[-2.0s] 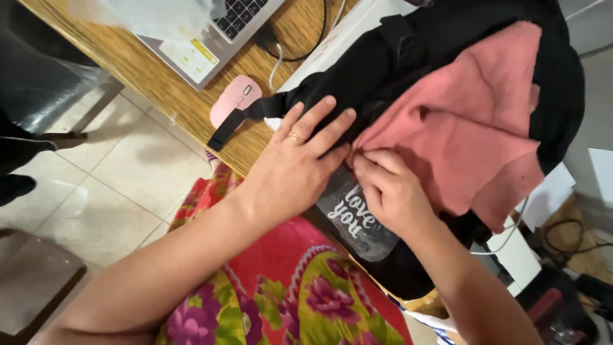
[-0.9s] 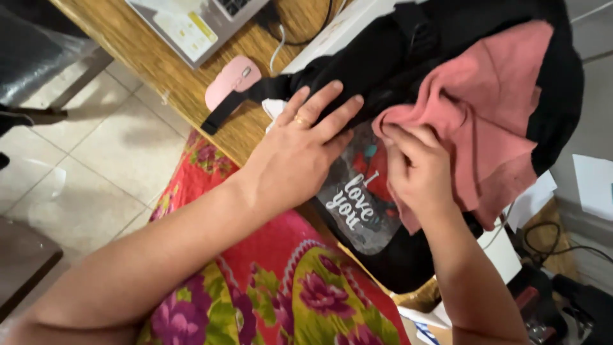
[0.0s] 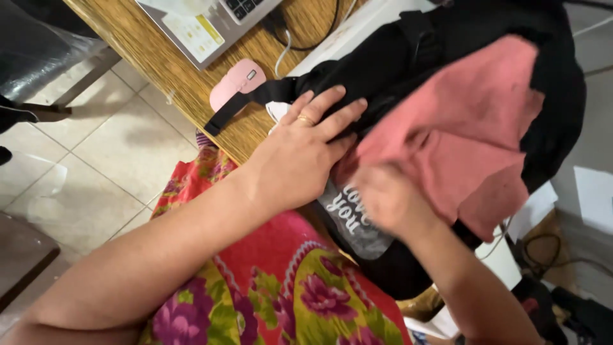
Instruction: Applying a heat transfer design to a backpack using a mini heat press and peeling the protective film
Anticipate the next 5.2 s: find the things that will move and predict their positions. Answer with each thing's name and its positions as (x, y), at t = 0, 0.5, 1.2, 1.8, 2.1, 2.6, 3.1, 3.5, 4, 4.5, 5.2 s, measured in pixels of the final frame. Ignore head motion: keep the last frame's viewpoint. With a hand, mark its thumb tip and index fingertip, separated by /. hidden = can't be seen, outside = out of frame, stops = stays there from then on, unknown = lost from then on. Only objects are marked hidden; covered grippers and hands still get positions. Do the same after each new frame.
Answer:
pink cloth: (455, 134) (451, 140) (444, 142) (439, 143) (441, 136) (439, 142) (468, 122) (470, 135) (525, 104) (549, 123) (549, 123)
clear transfer film over "I love you" design: (354, 216) (354, 216) (354, 216) (354, 216) (354, 216) (354, 216) (354, 216) (354, 216) (354, 216) (354, 216) (446, 199)
left hand: (345, 156)/(358, 136) (335, 160)/(353, 142) (335, 151)/(355, 132) (332, 156)/(354, 128) (325, 148)/(351, 127) (323, 142)/(351, 124) (323, 141)/(357, 123) (330, 148)/(361, 129) (390, 144)/(415, 120) (418, 138)/(433, 135) (426, 141)/(428, 141)
right hand: (356, 179)/(341, 177) (351, 180)/(344, 179) (338, 189)/(318, 181) (350, 196)/(331, 189) (350, 193)/(331, 188) (383, 227)/(352, 223) (430, 196)/(417, 193) (422, 209)/(404, 203) (523, 136)/(522, 121) (441, 197)/(447, 184) (445, 192)/(444, 196)

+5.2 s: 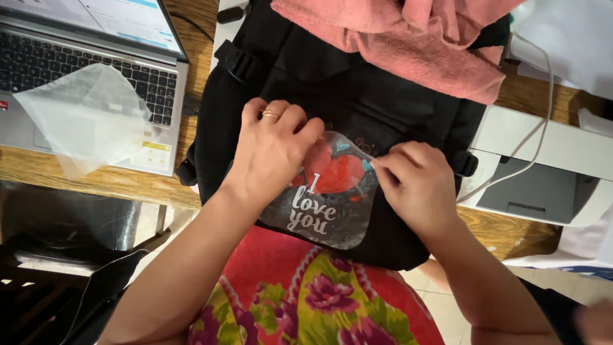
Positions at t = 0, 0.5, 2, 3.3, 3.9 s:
clear transfer film over "I love you" design: (324, 190) (323, 190) (320, 193) (320, 197) (335, 201)
left hand: (313, 133)/(317, 130) (328, 135)/(330, 134) (311, 142)/(311, 141) (303, 167)/(303, 168) (341, 173)/(352, 147)
right hand: (378, 157)/(378, 162) (372, 159)/(368, 154) (372, 169)/(345, 147) (376, 179)/(379, 185) (389, 177)/(383, 175)

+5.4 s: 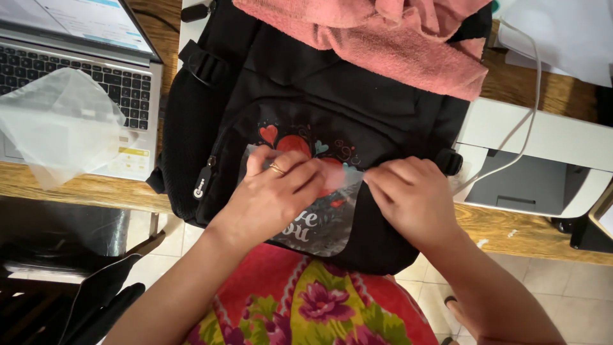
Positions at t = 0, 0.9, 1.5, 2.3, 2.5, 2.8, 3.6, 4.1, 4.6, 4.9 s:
clear transfer film over "I love you" design: (316, 203) (304, 199) (298, 189) (298, 194) (295, 197) (294, 196) (296, 199) (295, 202) stops
left hand: (315, 184)/(321, 178) (321, 176)/(335, 167) (336, 170)/(341, 142) (347, 172)/(349, 157) (355, 198)/(351, 179) (346, 195)/(344, 184) (337, 203)/(335, 202) (336, 218)/(333, 216) (330, 229)/(332, 222) (329, 233)/(331, 224)
right hand: (367, 174)/(367, 176) (373, 174)/(370, 175) (373, 179)/(356, 171) (367, 182)/(362, 178) (388, 159)/(385, 155) stops

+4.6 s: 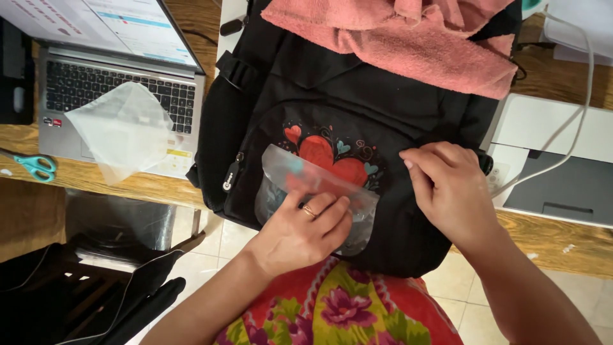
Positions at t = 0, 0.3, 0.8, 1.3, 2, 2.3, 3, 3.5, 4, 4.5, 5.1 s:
clear transfer film over "I love you" design: (316, 199) (315, 200) (316, 201) (315, 202) (315, 207) (315, 200) (316, 209) (316, 209) (318, 208) (322, 206) (325, 188)
left hand: (349, 223)/(352, 216) (349, 227)/(351, 219) (348, 229)/(349, 222) (345, 233)/(347, 226) (334, 236)/(339, 233) (334, 231)/(342, 222) (311, 230)/(325, 214) (307, 233)/(324, 217) (320, 223)/(332, 209) (336, 166)/(352, 138) (332, 155)/(336, 129)
right hand: (409, 159)/(403, 153) (408, 160)/(404, 155) (409, 159)/(403, 156) (409, 159)/(403, 156) (396, 195)/(388, 179) (358, 232)/(354, 225) (388, 153)/(373, 134) (388, 152)/(373, 133) (393, 154)/(382, 134) (357, 208)/(347, 197) (324, 213)/(315, 209)

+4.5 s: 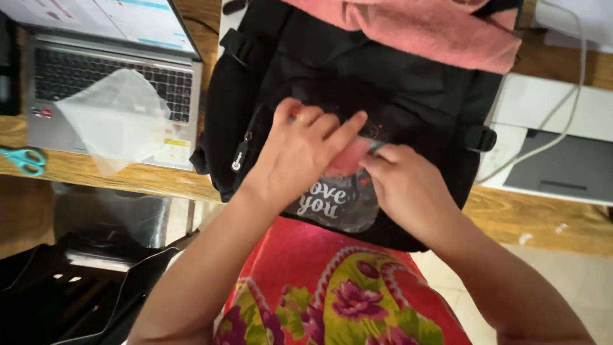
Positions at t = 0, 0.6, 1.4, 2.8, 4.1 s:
clear transfer film over "I love you" design: (330, 187) (350, 169) (333, 187) (314, 195) (314, 195)
left hand: (346, 144)/(362, 115) (341, 135)/(344, 108) (318, 160)/(328, 155) (299, 220)/(306, 213) (300, 224)/(302, 220)
right hand: (365, 188)/(354, 179) (332, 195)/(322, 192) (399, 129)/(389, 112) (398, 131)/(390, 113) (318, 159)/(292, 149)

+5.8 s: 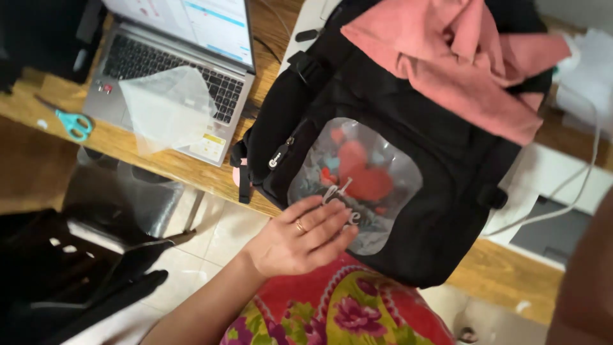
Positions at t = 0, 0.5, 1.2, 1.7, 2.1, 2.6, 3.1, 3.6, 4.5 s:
white and teal mini heat press: (567, 53) (566, 73) (565, 96) (328, 176) (335, 164) (322, 164) (321, 166) (318, 165) (312, 162)
left hand: (348, 240)/(355, 234) (318, 246)/(319, 229) (292, 231)/(301, 208) (290, 225)/(294, 203) stops

